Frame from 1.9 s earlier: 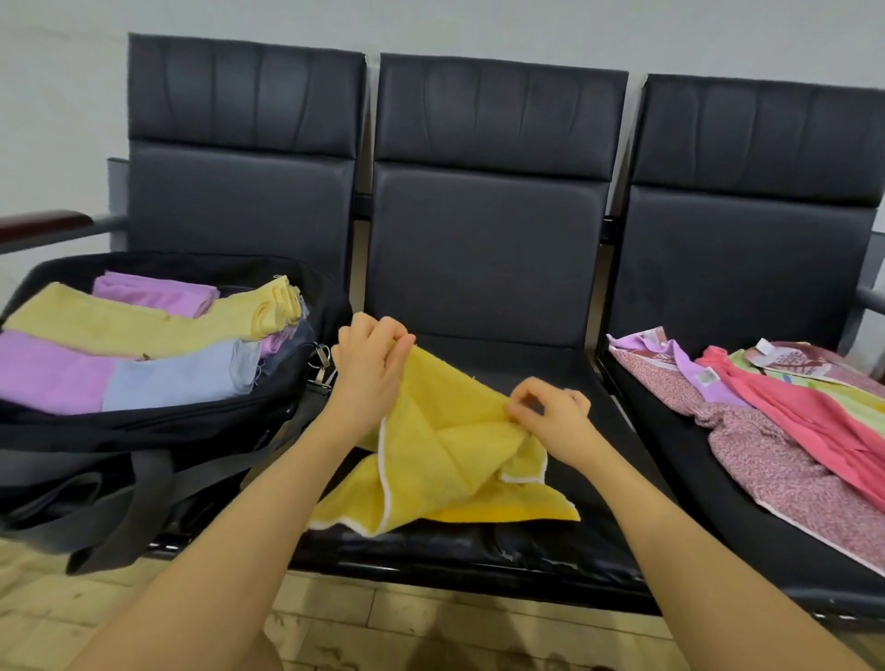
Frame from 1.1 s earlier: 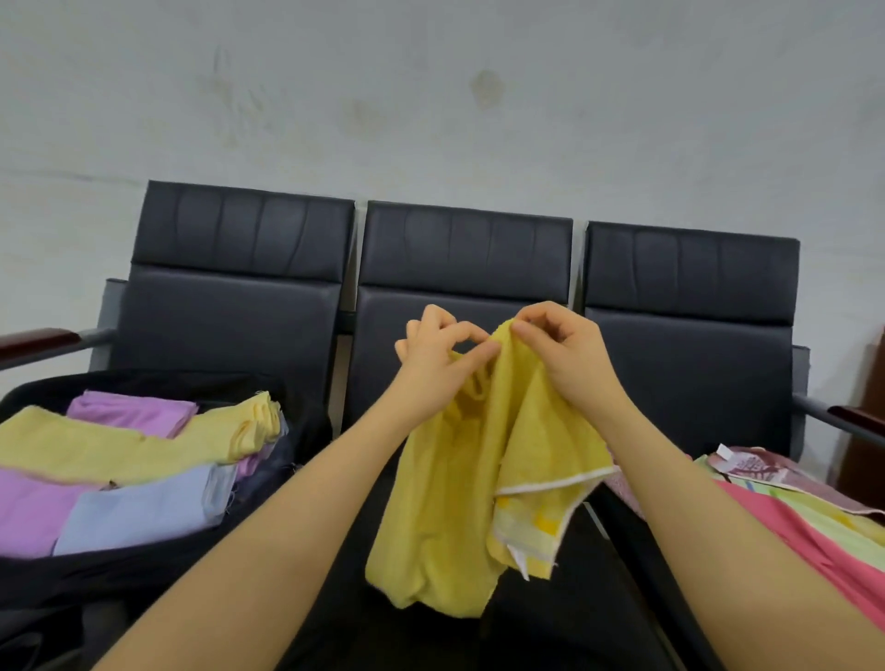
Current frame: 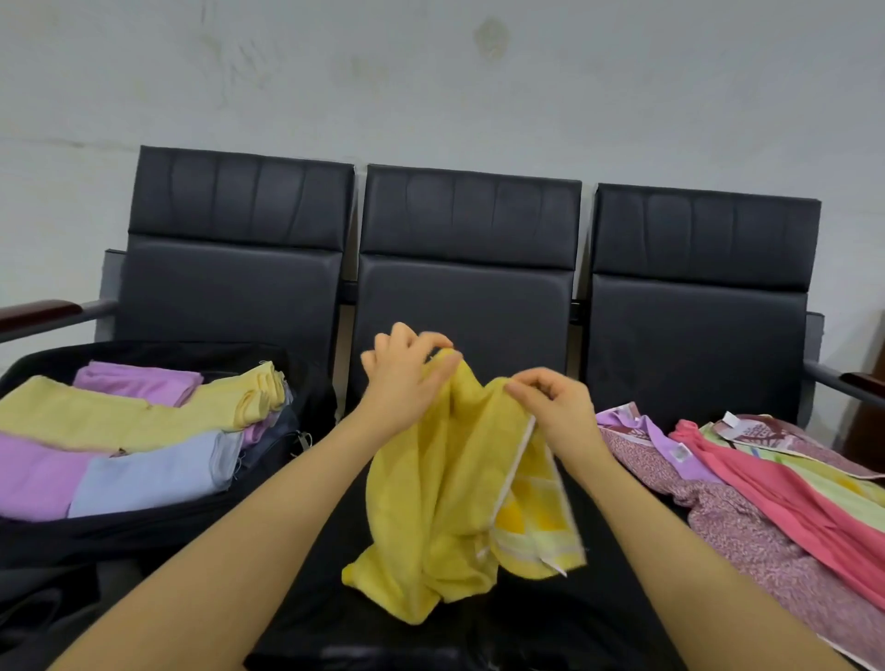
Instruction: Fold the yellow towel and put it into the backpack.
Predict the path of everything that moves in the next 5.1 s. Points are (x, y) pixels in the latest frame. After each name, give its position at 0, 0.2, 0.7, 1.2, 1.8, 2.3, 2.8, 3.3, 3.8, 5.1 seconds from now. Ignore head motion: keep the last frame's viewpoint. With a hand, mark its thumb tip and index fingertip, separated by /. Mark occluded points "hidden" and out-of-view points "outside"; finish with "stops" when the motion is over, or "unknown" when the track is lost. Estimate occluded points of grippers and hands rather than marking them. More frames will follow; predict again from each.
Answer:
yellow towel with white trim: (459, 487) (471, 494) (457, 479) (446, 469) (460, 505) (453, 500) (468, 381) (469, 430) (466, 418) (473, 525)
left hand: (454, 347)/(449, 338) (496, 384)/(494, 367) (483, 333)/(467, 350) (461, 328)/(448, 341) (400, 378)/(403, 377) (381, 361)/(386, 357) (388, 234)/(384, 212) (359, 278)/(350, 251) (351, 274)/(352, 260) (497, 442)/(493, 440)
right hand: (503, 381)/(500, 385) (499, 350)/(494, 354) (503, 377)/(510, 366) (494, 370)/(496, 370) (545, 377)/(549, 365) (529, 374)/(519, 357) (603, 241)/(591, 232) (614, 300)/(630, 278) (615, 312)/(618, 288) (517, 404)/(512, 440)

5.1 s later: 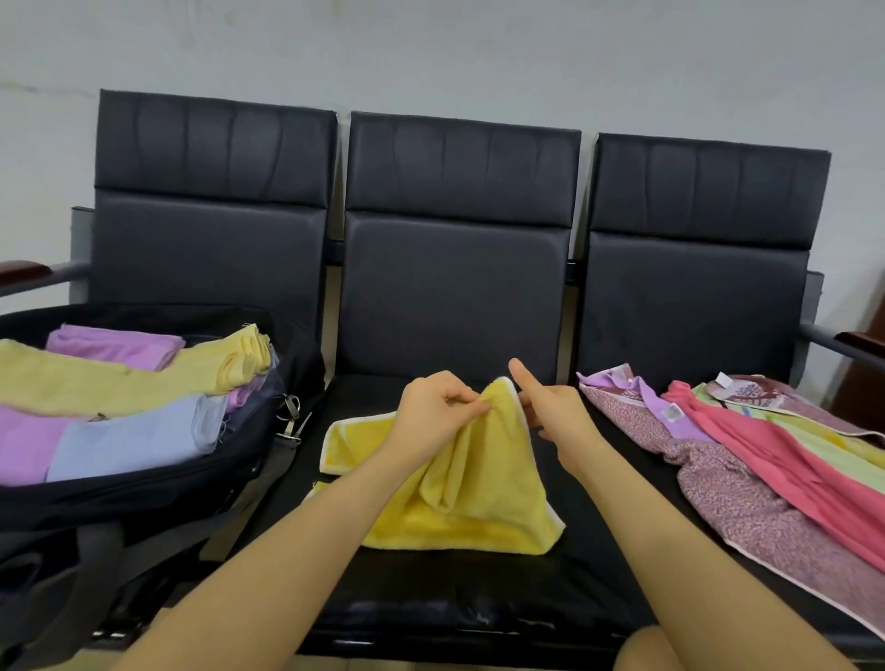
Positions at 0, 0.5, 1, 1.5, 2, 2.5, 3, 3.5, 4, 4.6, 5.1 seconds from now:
yellow towel with white trim: (463, 484) (462, 486) (448, 438) (471, 352) (471, 373) (456, 390) (462, 416) (464, 412) (467, 320) (460, 480) (456, 471)
left hand: (488, 401)/(484, 400) (484, 401)/(479, 397) (383, 293)/(384, 281) (335, 204)/(321, 174) (341, 203)/(341, 218) (326, 239)/(322, 262) (328, 271)/(332, 268) (355, 293)/(358, 297) (343, 279)/(346, 276) (349, 411)/(349, 419) (409, 428)/(395, 403)
right hand: (509, 363)/(504, 400) (486, 375)/(487, 402) (560, 297)/(553, 306) (665, 218)/(664, 226) (652, 259)/(661, 234) (635, 283)/(626, 290) (632, 304)/(631, 287) (596, 317)/(592, 314) (600, 308)/(600, 302) (571, 432)/(565, 436) (518, 434)/(519, 411)

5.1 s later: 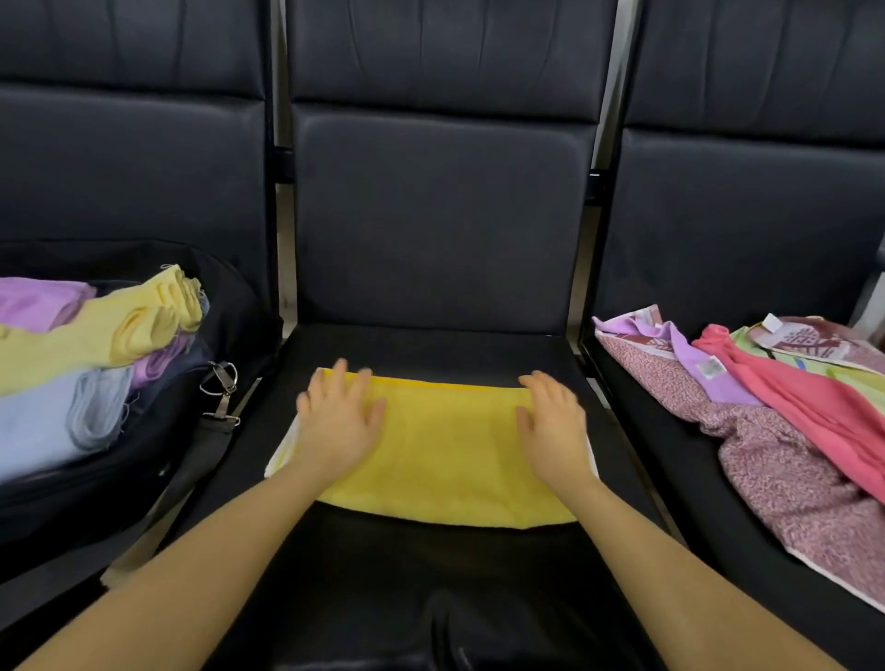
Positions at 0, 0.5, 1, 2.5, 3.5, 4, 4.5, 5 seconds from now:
yellow towel with white trim: (442, 451) (432, 476) (414, 471) (446, 473) (450, 464) (458, 435) (456, 442) (304, 382)
left hand: (382, 399)/(365, 366) (337, 439)/(337, 404) (337, 409)/(334, 369) (426, 485)/(430, 461) (405, 462)/(401, 466) (410, 395)/(392, 408) (424, 406)/(392, 395) (263, 348)/(236, 347)
right hand: (521, 405)/(522, 374) (488, 468)/(489, 432) (432, 477)/(435, 437) (456, 546)/(457, 496) (499, 515)/(502, 479) (512, 410)/(523, 421) (487, 425)/(520, 429) (358, 357)/(384, 368)

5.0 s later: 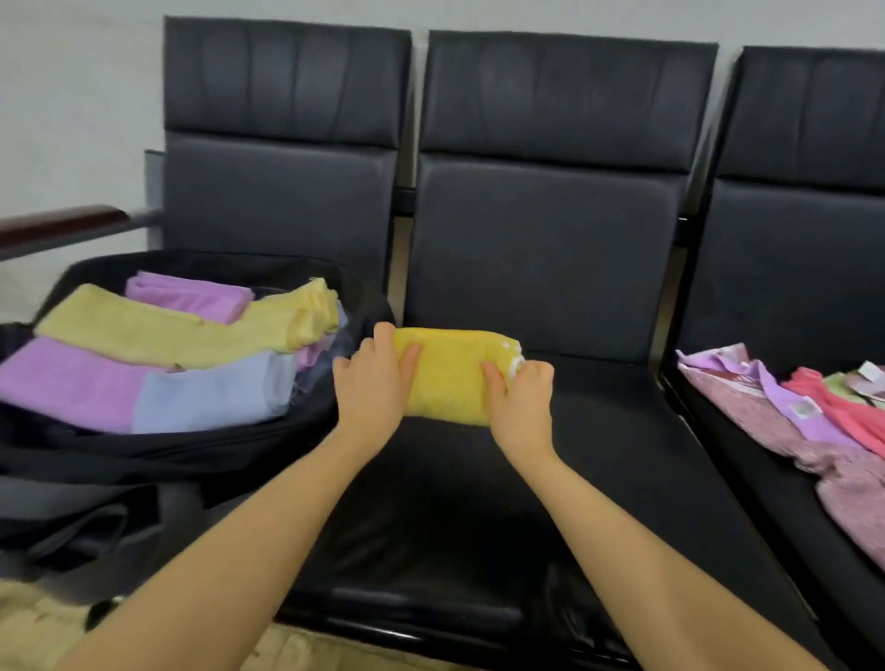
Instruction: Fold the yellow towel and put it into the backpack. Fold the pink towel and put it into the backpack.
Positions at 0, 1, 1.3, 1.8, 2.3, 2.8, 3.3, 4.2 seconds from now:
yellow towel with white trim: (451, 375) (220, 391) (232, 389) (186, 388) stops
pink towel: (846, 410) (846, 410) (846, 410) (846, 410) (846, 410) (846, 410) outside (820, 508)
left hand: (415, 346)/(391, 345) (201, 368)/(211, 356) (224, 369)/(222, 346) (216, 350)/(223, 323) (576, 396)/(582, 362) outside outside (620, 396)/(614, 415)
right hand: (488, 361)/(505, 373) (226, 378)/(238, 345) (232, 373)/(248, 344) (251, 353)/(261, 324) (624, 411)/(621, 383) outside outside (679, 438)/(672, 445)

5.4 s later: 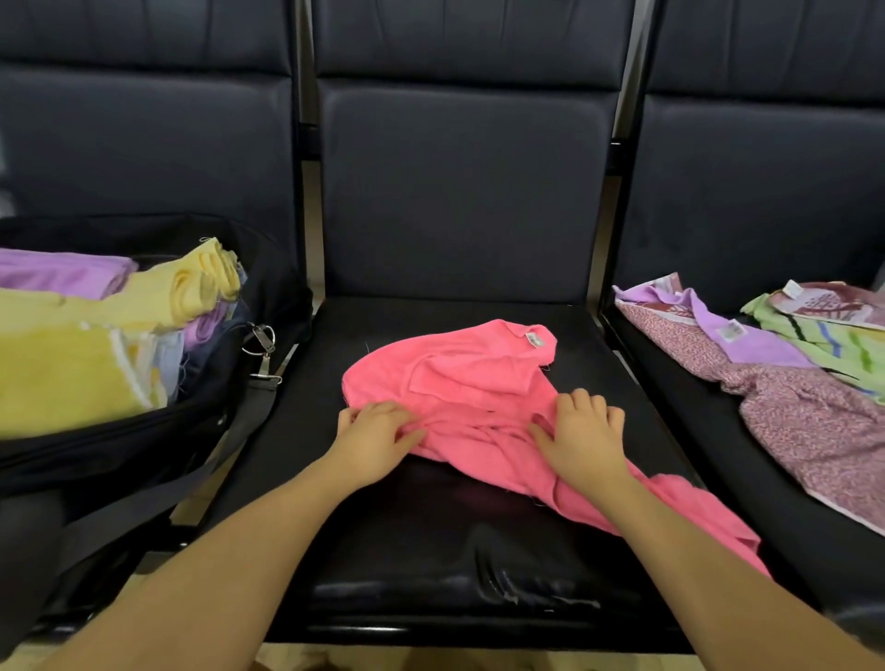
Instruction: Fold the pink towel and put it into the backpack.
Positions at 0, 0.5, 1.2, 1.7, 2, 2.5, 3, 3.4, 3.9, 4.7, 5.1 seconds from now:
pink towel: (484, 415) (483, 415) (469, 412) (473, 415) (459, 445) (438, 436) (445, 432) (494, 398) (524, 299) (495, 340) (473, 424)
left hand: (423, 423)/(423, 411) (395, 363)/(401, 376) (453, 276)/(460, 313) (423, 290)/(432, 304) (419, 341)/(427, 310) (379, 316)/(360, 336) (392, 316)/(385, 332) (361, 192)/(361, 200) outside (284, 120)/(292, 100) (374, 235)/(378, 231)
right hand: (534, 415)/(558, 408) (524, 364)/(523, 370) (491, 311)/(512, 298) (518, 311)/(526, 306) (499, 323)/(488, 312) (443, 333)/(444, 345) (483, 341)/(476, 339) (591, 194)/(589, 164) outside (745, 140)/(716, 125) (544, 262)/(530, 234)

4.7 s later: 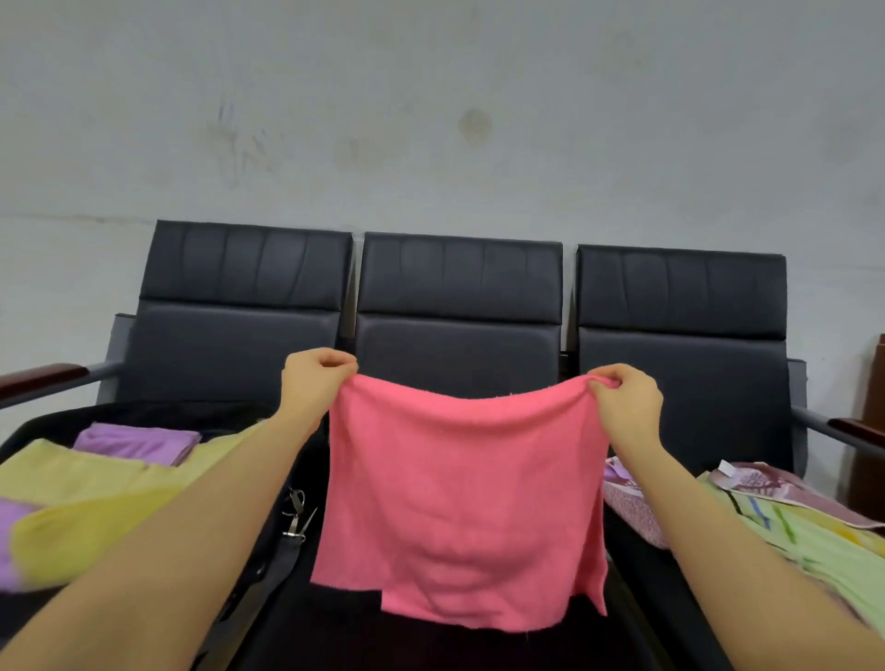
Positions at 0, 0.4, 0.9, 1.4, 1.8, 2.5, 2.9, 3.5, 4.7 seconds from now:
pink towel: (467, 501) (455, 563) (440, 551) (450, 544) (454, 442) (450, 490) (456, 500) (470, 401) (458, 571)
left hand: (353, 367)/(359, 358) (396, 430)/(398, 428) (414, 425)/(403, 474) (394, 384)/(376, 401) (347, 324)/(353, 278) (329, 340)/(328, 348) (354, 367)/(347, 384) (364, 345)/(369, 352) (383, 532)/(358, 519)
right hand: (603, 384)/(589, 374) (502, 449)/(491, 431) (439, 445)/(437, 442) (514, 402)/(509, 379) (592, 313)/(594, 286) (592, 355)/(588, 363) (590, 383)/(583, 388) (598, 364)/(586, 365) (517, 526)/(515, 507)

